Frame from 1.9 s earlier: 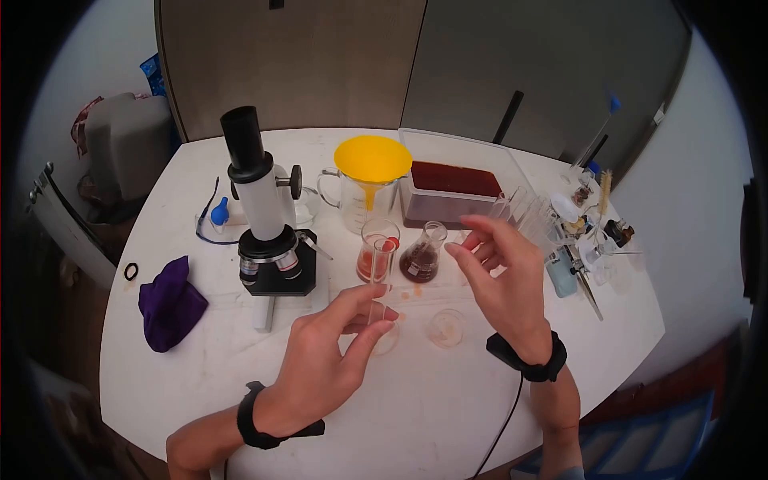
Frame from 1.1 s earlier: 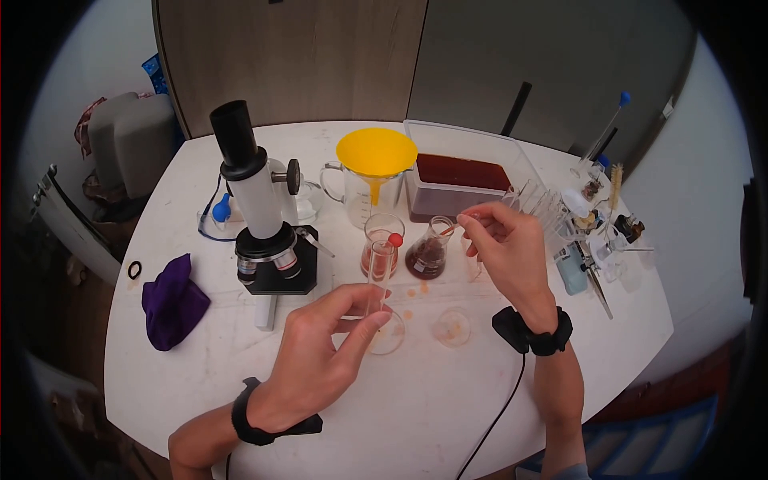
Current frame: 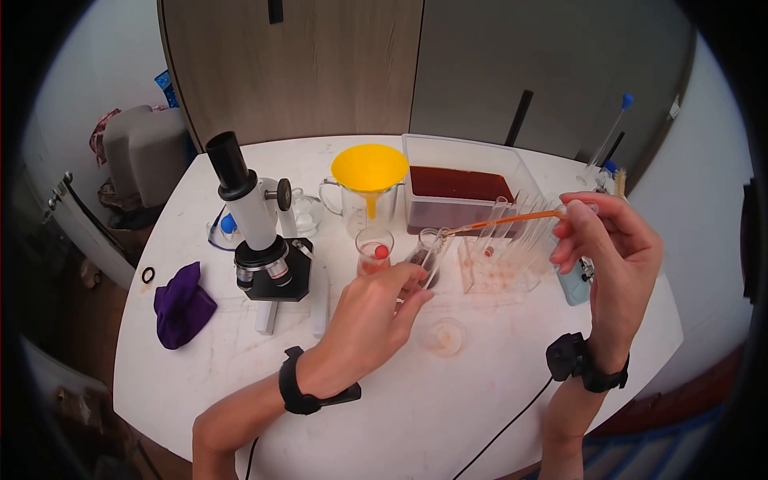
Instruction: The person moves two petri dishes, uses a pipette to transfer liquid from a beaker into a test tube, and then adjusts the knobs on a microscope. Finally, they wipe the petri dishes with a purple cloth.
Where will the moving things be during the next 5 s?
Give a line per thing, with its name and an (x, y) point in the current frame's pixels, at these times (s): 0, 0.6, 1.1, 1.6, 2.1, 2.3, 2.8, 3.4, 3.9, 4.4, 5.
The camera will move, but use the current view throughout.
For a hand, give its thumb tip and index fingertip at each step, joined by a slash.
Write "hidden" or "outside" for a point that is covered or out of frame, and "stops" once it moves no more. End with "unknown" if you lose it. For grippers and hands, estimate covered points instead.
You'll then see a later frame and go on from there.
clear glass test tube: (424, 270) (397, 287) (359, 246) (365, 249) (367, 269) (374, 272) (379, 277) (384, 277) (369, 232) (369, 271) (478, 255)
clear plastic pipette: (522, 218) (522, 217) (427, 249) stops
glass dropper with red bulb: (377, 260) (377, 260) (377, 260) (382, 258) (405, 230) (446, 210) (461, 233) (456, 241) (426, 222) (379, 263) (379, 263)
left hand: (424, 294)/(418, 283) (383, 316)/(381, 294) (330, 298)/(329, 275) (337, 300)/(334, 276) (341, 302)/(339, 280) (352, 309)/(347, 288) (355, 311)/(351, 293) (355, 313)/(353, 295) (334, 294)/(332, 272) (345, 305)/(345, 287) (398, 385)/(394, 377)
right hand: (577, 205)/(568, 197) (584, 201)/(570, 193) (432, 243)/(444, 220) (384, 248)/(391, 245) (420, 223)/(423, 218) (486, 197)/(480, 187) (521, 206)/(507, 201) (516, 206)/(502, 203) (463, 216)/(462, 204) (379, 290)/(384, 256) (479, 276)/(488, 260)

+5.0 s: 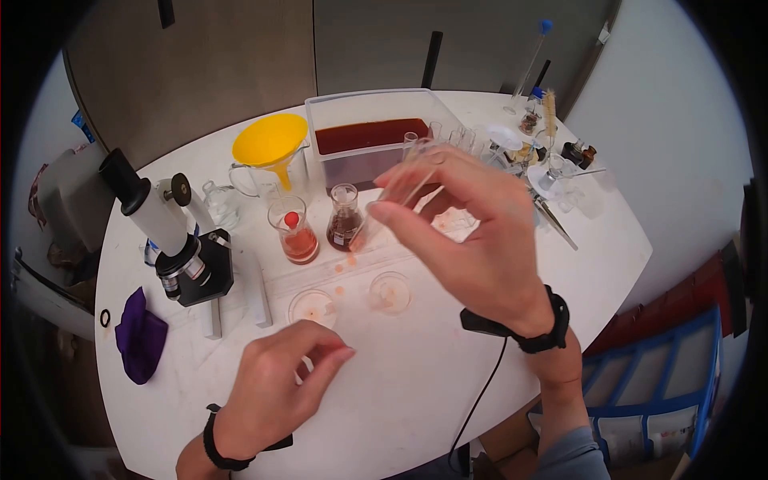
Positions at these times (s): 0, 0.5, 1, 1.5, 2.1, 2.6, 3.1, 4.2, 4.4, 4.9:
clear glass test tube: (394, 198) (426, 174) (422, 173) (422, 173) hidden hidden hidden hidden hidden hidden
clear glass test tube: hidden hidden hidden hidden (471, 164) (511, 141) (290, 261) (264, 261) stops
left hand: (342, 359)/(336, 350) (396, 404)/(374, 406) (394, 406)/(376, 404) (396, 408)/(379, 406) (395, 407)/(380, 405) (392, 408)/(380, 403) (311, 301)/(303, 260) (292, 289)/(290, 274) stops
right hand: (381, 216)/(387, 195) (422, 170)/(431, 165) (434, 170)/(440, 167) (476, 175)/(469, 164) (473, 161)/(473, 159) (498, 141)/(502, 140) (294, 281)/(306, 262) (474, 145)/(469, 130) (472, 150)/(463, 131) (479, 159)/(478, 150)

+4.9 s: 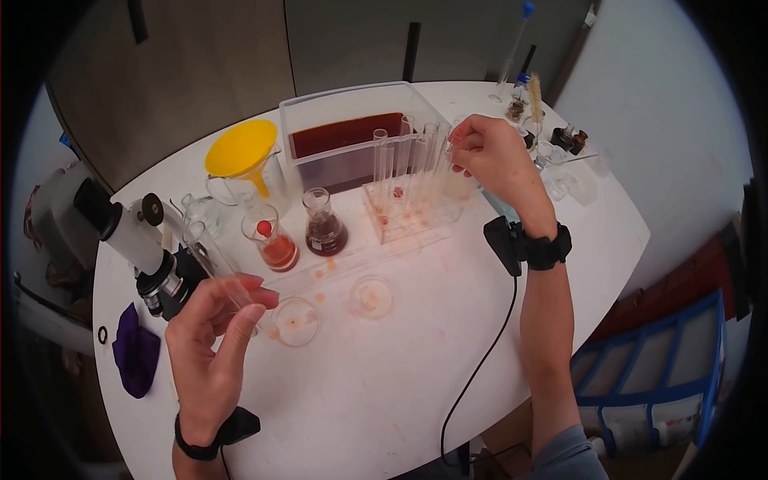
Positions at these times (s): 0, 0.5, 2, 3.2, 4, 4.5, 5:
clear glass test tube: (228, 276) (230, 258) (254, 246) (297, 237) (307, 229) (296, 257) (291, 259)
clear plastic pipette: (320, 212) (320, 212) (342, 172) (370, 133) (377, 146) (360, 185) (371, 173)
left hand: (255, 305)/(254, 289) (244, 294)/(245, 283) (261, 283)/(259, 269) (302, 272)/(295, 256) (313, 262)/(305, 243) (295, 296)/(288, 272) (287, 298)/(281, 274)
right hand: (456, 151)/(456, 142) (358, 204)/(362, 182) (349, 154)/(354, 153) (413, 98)/(406, 98) (428, 102)/(421, 103) (420, 114)/(413, 126) (440, 101)/(425, 112)

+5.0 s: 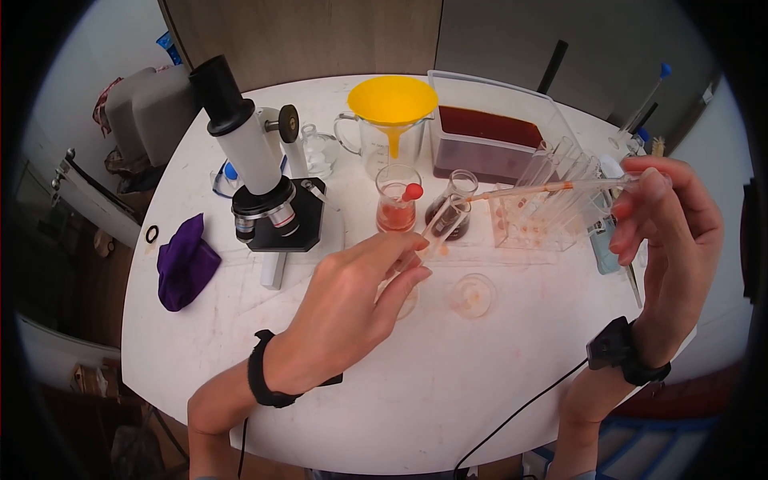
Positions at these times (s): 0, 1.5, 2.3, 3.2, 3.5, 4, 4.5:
clear glass test tube: (434, 235) (365, 210) (369, 216) (374, 226) (375, 226) (375, 227) (372, 220)
clear plastic pipette: (556, 187) hidden (443, 197) stops
glass dropper with red bulb: (402, 205) (401, 205) (456, 158) (500, 183) stops
left hand: (416, 273)/(417, 246) (357, 256)/(357, 232) (358, 254)/(356, 234) (365, 265)/(362, 239) stops
right hand: (648, 160)/(623, 158) (415, 195)/(419, 185) (486, 156)/(485, 140) (600, 158)/(576, 145) (601, 163)/(575, 148) stops

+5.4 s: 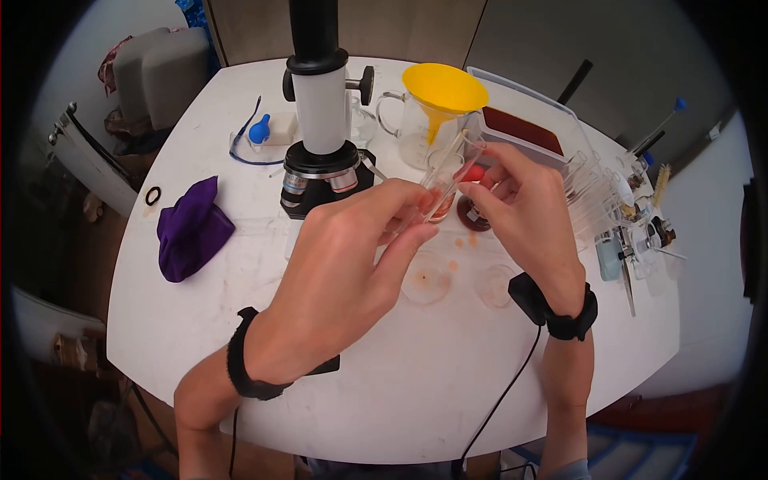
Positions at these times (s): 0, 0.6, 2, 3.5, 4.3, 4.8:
clear glass test tube: (445, 182) (492, 229) (608, 213) hidden hidden hidden
left hand: (425, 230)/(422, 203) (453, 270)/(461, 227) (464, 369)/(450, 370) stops
right hand: (475, 186)/(478, 163) (480, 249)/(485, 227) (605, 217)/(609, 211) (600, 211)/(597, 198) (606, 194)/(616, 177) (618, 178)/(623, 178)

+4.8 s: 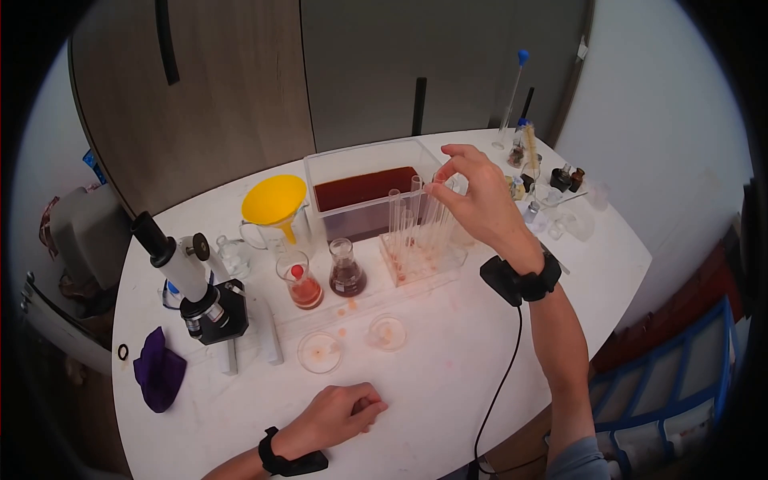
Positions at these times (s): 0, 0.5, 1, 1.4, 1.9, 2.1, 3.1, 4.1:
clear glass test tube: (428, 220) (347, 289) (229, 282) (245, 280) (252, 281) (251, 281) (278, 296) (277, 295)
glass dropper with red bulb: (301, 283) (301, 283) (301, 283) (300, 276) (300, 277) (300, 277) (313, 225) (296, 249)
left hand: (384, 409)/(375, 412) (331, 341)/(329, 322) (240, 303)/(234, 290) (252, 304)/(244, 289) (259, 305)/(251, 292) (258, 306)/(251, 292) (282, 318)/(275, 302) (282, 318)/(275, 303)
right hand: (435, 189)/(443, 184) (355, 260)/(365, 246) (297, 280)/(297, 264) (304, 268)/(305, 259) (302, 267)/(301, 256) (301, 270)/(301, 260) (357, 200)/(352, 188) (356, 210)/(351, 197)

